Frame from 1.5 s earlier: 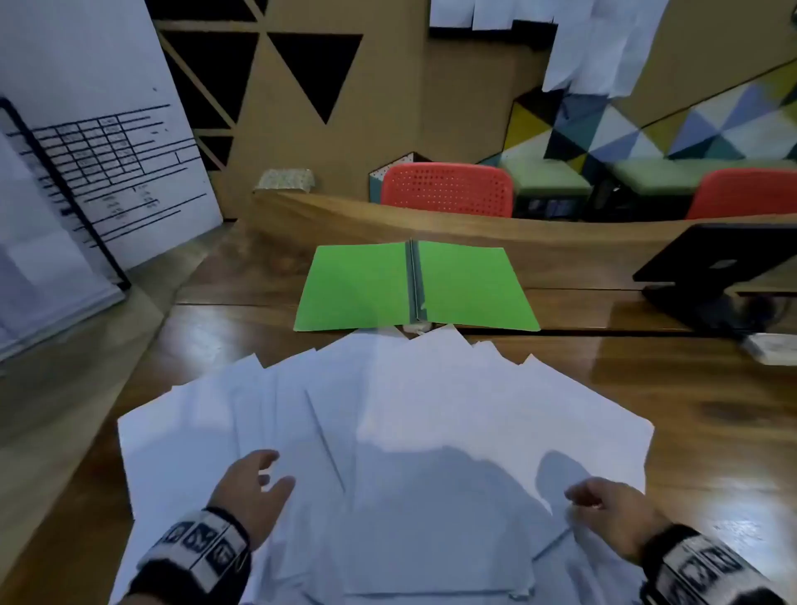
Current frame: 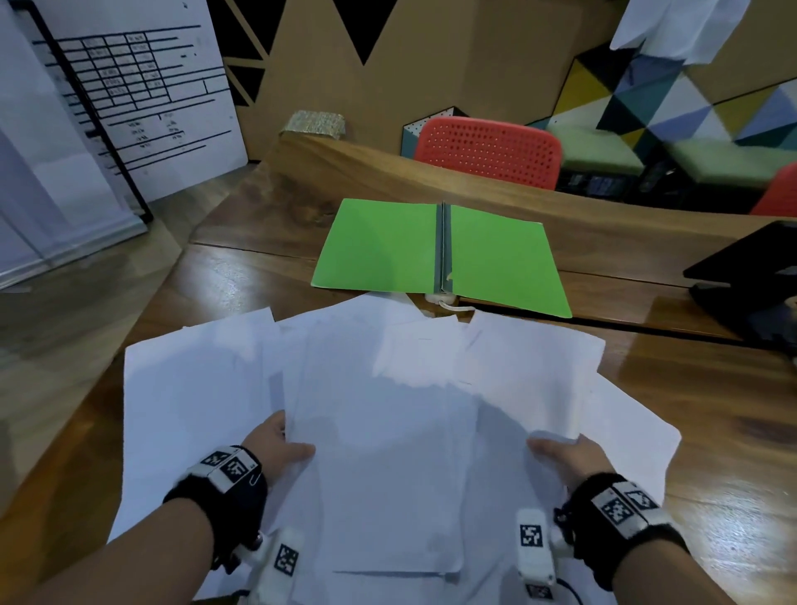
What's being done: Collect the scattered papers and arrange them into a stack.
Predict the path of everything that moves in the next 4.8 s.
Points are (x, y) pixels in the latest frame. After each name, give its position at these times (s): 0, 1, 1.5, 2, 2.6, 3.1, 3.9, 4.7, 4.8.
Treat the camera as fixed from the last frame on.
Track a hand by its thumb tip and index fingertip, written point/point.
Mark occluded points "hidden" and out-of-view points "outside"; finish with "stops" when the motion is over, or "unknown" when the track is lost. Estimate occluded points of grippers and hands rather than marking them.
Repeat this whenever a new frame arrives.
pile of white paper sheets: (398, 443) (405, 454) (416, 464) (399, 462) (410, 465) (406, 463) (397, 456) (415, 454) (412, 461)
left hand: (309, 454)/(308, 430) (320, 461)/(322, 436) (314, 425)/(306, 434) (320, 426)/(309, 436) (344, 442)/(316, 452) (330, 457)/(303, 438) (329, 454)/(305, 443) (328, 445)/(310, 465) (339, 430)/(322, 450)
right hand: (527, 448)/(539, 445) (645, 315)/(652, 316) (519, 448)/(547, 442) (492, 441)/(496, 427) (561, 451)/(572, 452) (538, 443)/(555, 455) (670, 314)/(692, 335) (524, 413)/(534, 426) (499, 456)/(505, 462)

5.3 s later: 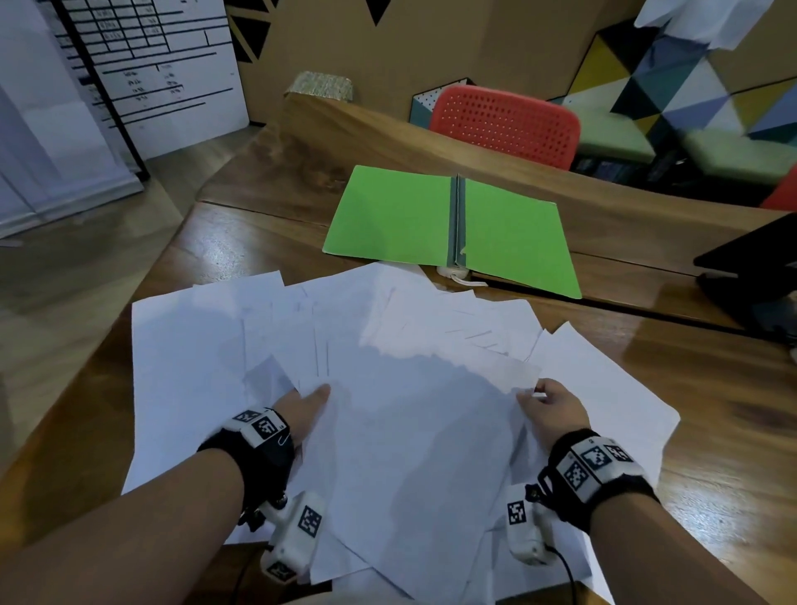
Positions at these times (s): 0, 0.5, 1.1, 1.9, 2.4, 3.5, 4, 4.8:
pile of white paper sheets: (417, 424) (418, 429) (432, 433) (431, 435) (420, 427) (427, 425) (431, 427) (412, 431)
left hand: (331, 387)/(303, 395) (346, 415)/(319, 415) (347, 412)/(326, 418) (328, 390)/(315, 406) (342, 418)/(332, 424) (360, 401)/(334, 395) (350, 408)/(341, 378) (356, 419)/(333, 401)
right hand: (519, 393)/(522, 396) (542, 446)/(546, 447) (569, 479)/(577, 488) (560, 415)/(569, 427) (510, 403)/(537, 371) (558, 444)/(600, 459) (676, 376)/(680, 375) (464, 431)/(473, 406)

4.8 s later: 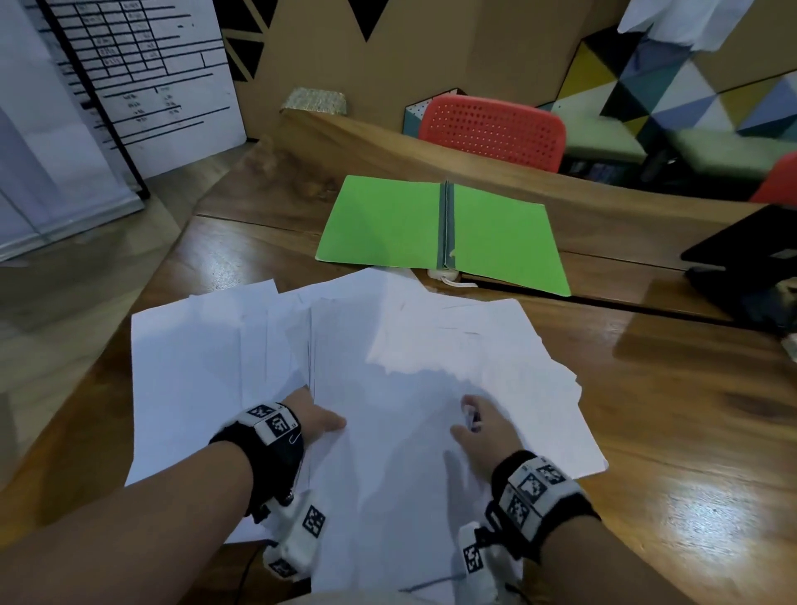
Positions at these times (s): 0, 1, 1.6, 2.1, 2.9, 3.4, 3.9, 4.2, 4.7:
pile of white paper sheets: (405, 430) (403, 428) (394, 426) stops
left hand: (349, 420)/(327, 403) (318, 411)/(298, 391) (318, 413)/(302, 393) (332, 401)/(279, 376) (324, 412)/(291, 390) (326, 410)/(293, 389) (327, 409)/(297, 389) (327, 408)/(301, 389) (333, 412)/(300, 390)
right hand: (455, 428)/(465, 404) (548, 424)/(557, 427) (639, 309)/(644, 299) (487, 409)/(504, 403) (478, 453)/(479, 462) (508, 415)/(530, 430) (544, 416)/(564, 429) (650, 336)/(665, 338) (572, 350)/(583, 380)

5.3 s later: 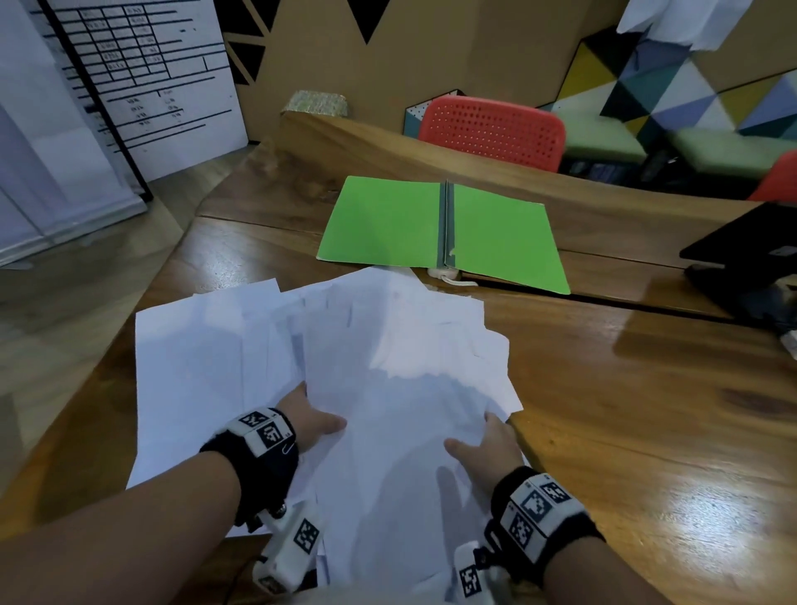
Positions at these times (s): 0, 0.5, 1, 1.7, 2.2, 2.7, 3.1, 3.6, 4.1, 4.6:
pile of white paper sheets: (398, 430) (405, 424) (401, 403) (416, 435) (416, 441) (402, 423) (396, 411) (407, 424) stops
left hand: (352, 422)/(332, 393) (370, 416)/(354, 412) (349, 428)/(348, 415) (353, 454)/(352, 418) (351, 455)/(342, 392) (336, 442)/(334, 382) (328, 424)/(316, 375) (360, 424)/(348, 380) (320, 391)/(289, 359) (371, 414)/(361, 384)
right hand: (446, 433)/(486, 410) (455, 417)/(470, 405) (488, 392)/(494, 375) (526, 387)/(518, 395) (533, 393)/(533, 402) (528, 397)/(531, 403) (527, 406)/(528, 404) (476, 427)/(484, 423) (490, 429)/(499, 429) (487, 407)/(489, 414)

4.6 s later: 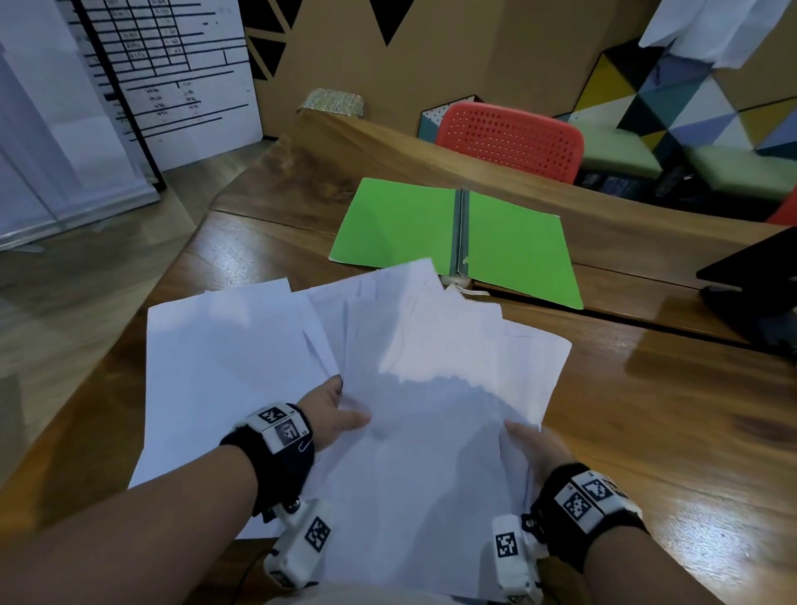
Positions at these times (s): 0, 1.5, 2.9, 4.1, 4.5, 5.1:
pile of white paper sheets: (417, 430) (393, 429) (399, 420) (400, 387) (414, 413) (409, 405)
left hand: (379, 422)/(370, 391) (218, 393)/(212, 360) (251, 366)/(183, 369) (355, 325)/(336, 306) (352, 382)/(306, 354) (310, 392)/(263, 348)
right hand: (496, 421)/(497, 428) (488, 423)/(510, 436) (482, 428)/(504, 439) (487, 410)/(505, 430) (476, 425)/(492, 433) (488, 384)/(495, 387)

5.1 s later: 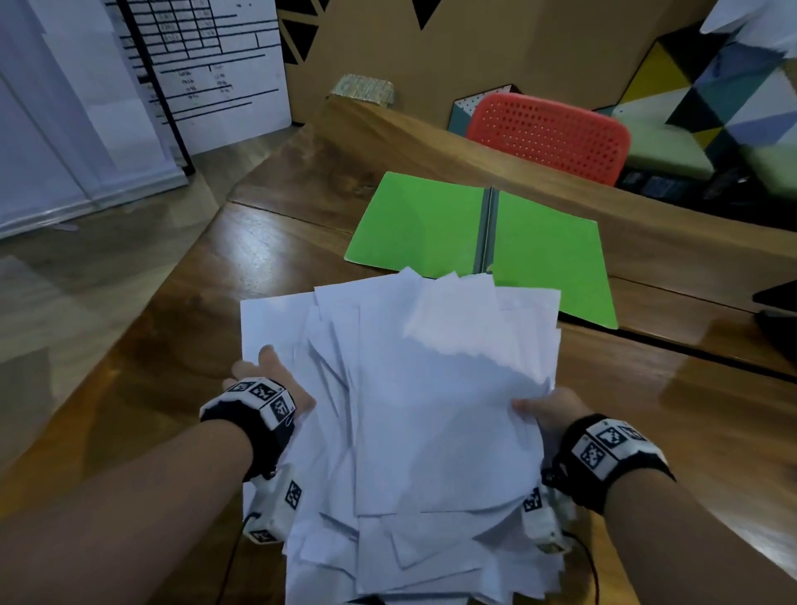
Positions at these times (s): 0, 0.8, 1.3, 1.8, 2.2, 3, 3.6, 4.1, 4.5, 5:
pile of white paper sheets: (417, 424) (417, 424) (414, 431) (403, 422) (395, 452) (403, 440) (405, 440) (410, 437) (415, 438) (417, 419)
left hand: (314, 403)/(269, 351) (303, 409)/(264, 350) (314, 397)/(285, 346) (336, 422)/(335, 414) (362, 435)/(347, 406) (343, 416)/(325, 411) (346, 432)/(335, 415) (349, 448)/(357, 433) (368, 445)/(358, 430) (364, 425)/(355, 425)
right hand: (505, 409)/(513, 412) (507, 425)/(510, 424) (485, 427)/(492, 429) (470, 438)/(507, 407) (445, 467)/(454, 445) (465, 458)/(496, 427) (460, 448)/(495, 427) (500, 425)/(537, 449) (488, 450)/(494, 427) (474, 433)/(488, 398)

